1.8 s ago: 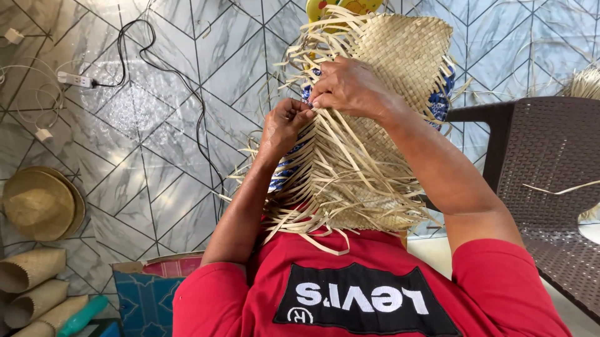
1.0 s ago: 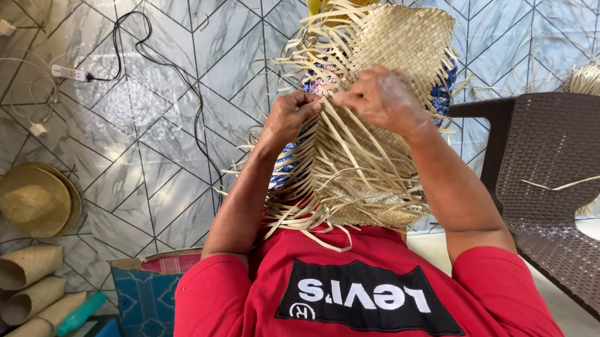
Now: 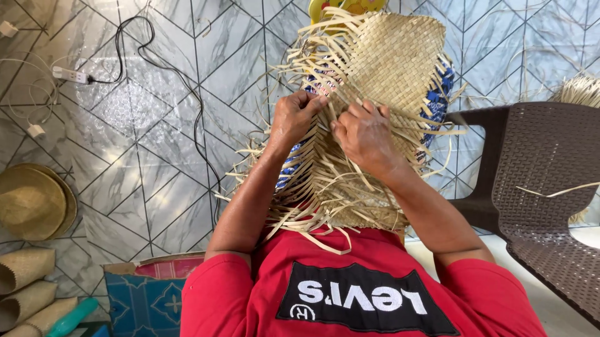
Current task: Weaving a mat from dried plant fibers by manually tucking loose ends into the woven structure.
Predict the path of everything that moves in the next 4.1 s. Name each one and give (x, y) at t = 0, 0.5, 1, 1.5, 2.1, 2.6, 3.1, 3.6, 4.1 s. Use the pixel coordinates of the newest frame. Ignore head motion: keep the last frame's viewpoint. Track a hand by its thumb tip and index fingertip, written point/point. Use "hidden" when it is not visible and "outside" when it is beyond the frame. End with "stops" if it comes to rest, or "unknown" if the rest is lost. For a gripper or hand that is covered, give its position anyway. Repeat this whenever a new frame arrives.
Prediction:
woven straw mat with loose ends: (358, 124) (361, 128) (366, 135) (363, 130) (367, 132) (371, 133) (368, 135) (370, 133) (362, 131)
left hand: (324, 100)/(320, 106) (321, 85)/(320, 105) (316, 95)/(310, 97) (342, 92)/(327, 102) (353, 87)/(340, 96) (361, 84)/(330, 80) (360, 176)/(374, 186) (344, 98)/(333, 102) (325, 105)/(311, 110)
right hand: (332, 118)/(344, 128) (360, 88)/(364, 88) (355, 74)/(350, 87) (353, 74)/(353, 75) (349, 104)/(358, 100) (263, 262)/(244, 259) (363, 80)/(366, 74) (358, 80)/(366, 84) (343, 83)/(360, 82)

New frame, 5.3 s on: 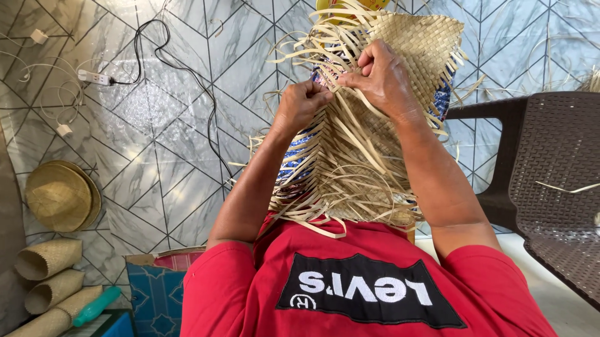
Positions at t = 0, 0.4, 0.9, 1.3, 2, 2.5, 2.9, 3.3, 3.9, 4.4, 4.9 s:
woven straw mat with loose ends: (367, 120) (372, 119) (378, 122) (376, 123) (364, 124) (363, 121) (363, 122) (363, 120) (364, 114) (360, 117) (353, 114)
left hand: (330, 98)/(328, 99) (330, 98)/(328, 99) (331, 94)/(328, 93) (331, 93)/(328, 93) (325, 115)/(324, 115) (321, 112)/(319, 108) (320, 110)/(312, 109) (318, 111)/(314, 112) (323, 100)/(318, 103) (321, 99)/(322, 99) (325, 92)/(323, 94)
right hand: (337, 82)/(365, 69) (395, 74)/(390, 70) (411, 238)/(403, 221) (407, 205)/(396, 199) (446, 137)/(447, 136) (325, 100)/(327, 93) (319, 97)/(320, 91) (318, 76)/(324, 80) (319, 85)/(322, 80) (326, 105)/(331, 104) (355, 97)/(360, 104)

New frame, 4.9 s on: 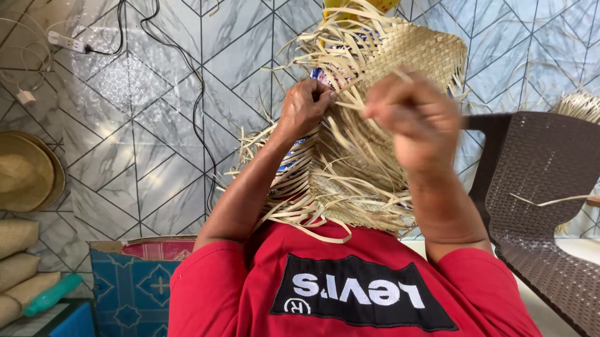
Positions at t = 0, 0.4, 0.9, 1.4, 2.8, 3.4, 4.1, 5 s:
left hand: (332, 97)/(329, 98) (328, 96)/(329, 98) (337, 100)/(330, 98) (333, 96)/(330, 98) (334, 88)/(328, 98) (340, 88)/(333, 91) (346, 92)/(335, 99) (341, 85)/(339, 92)
right hand: (380, 109)/(383, 117) (353, 102)/(370, 112) (323, 69)/(327, 79) (345, 79)/(349, 82) (348, 102)/(355, 98) (340, 95)/(351, 101) (351, 75)/(362, 88) (364, 85)/(379, 93)

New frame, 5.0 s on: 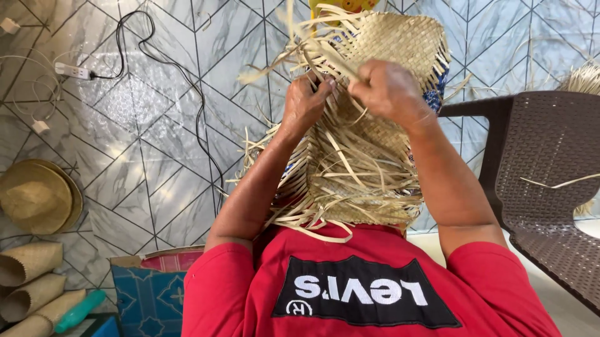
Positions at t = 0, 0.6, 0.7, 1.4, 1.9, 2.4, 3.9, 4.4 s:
left hand: (329, 84)/(329, 91) (330, 95)/(326, 89) (332, 87)/(328, 90) (335, 87)/(334, 87) (330, 81)/(328, 86) (334, 79)/(335, 81) (343, 83)/(338, 85) (343, 77)/(339, 79)
right hand: (351, 81)/(368, 87) (320, 62)/(319, 68) (310, 50)/(326, 53) (331, 74)/(342, 70) (343, 106)/(350, 104) (347, 85)/(360, 88) (328, 54)/(343, 58) (351, 91)/(355, 74)

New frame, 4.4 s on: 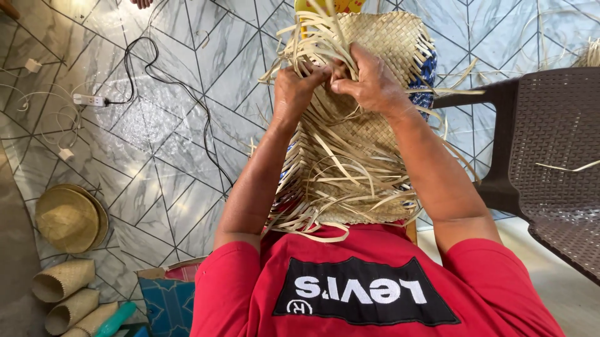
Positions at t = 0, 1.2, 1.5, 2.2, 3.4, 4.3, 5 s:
woven straw mat with loose ends: (354, 120) (340, 125) (339, 123) (334, 120) (339, 120) (338, 119) (345, 116)
left hand: (327, 73)/(323, 75) (248, 9)/(241, 2) unknown
right hand: (335, 85)/(336, 68) (332, 129)/(344, 95) (364, 143)/(372, 106) (408, 95)/(413, 69) (307, 99)/(317, 98) (309, 90)/(321, 103) (306, 101)/(323, 103)

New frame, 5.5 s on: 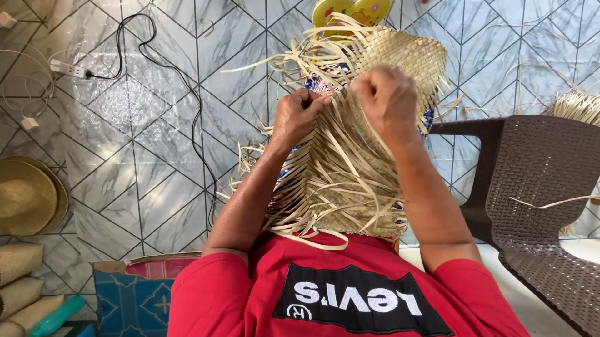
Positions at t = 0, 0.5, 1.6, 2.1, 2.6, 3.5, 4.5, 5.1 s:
woven straw mat with loose ends: (356, 133) (358, 132) (366, 133) (377, 141) (365, 137) (362, 134) (355, 135) (362, 135)
left hand: (326, 99)/(322, 106) (332, 100)/(321, 108) (347, 87)/(339, 92) (344, 103)/(314, 96) (338, 86)/(332, 78) (321, 108)/(312, 109) (328, 96)/(318, 93) (328, 112)/(319, 103)
right hand: (353, 81)/(360, 91) (355, 64)/(361, 72) (345, 91)/(350, 93) (334, 178)/(318, 170) (367, 93)/(357, 69) (364, 100)/(352, 76) (364, 94)/(343, 76) (363, 90)/(353, 76)

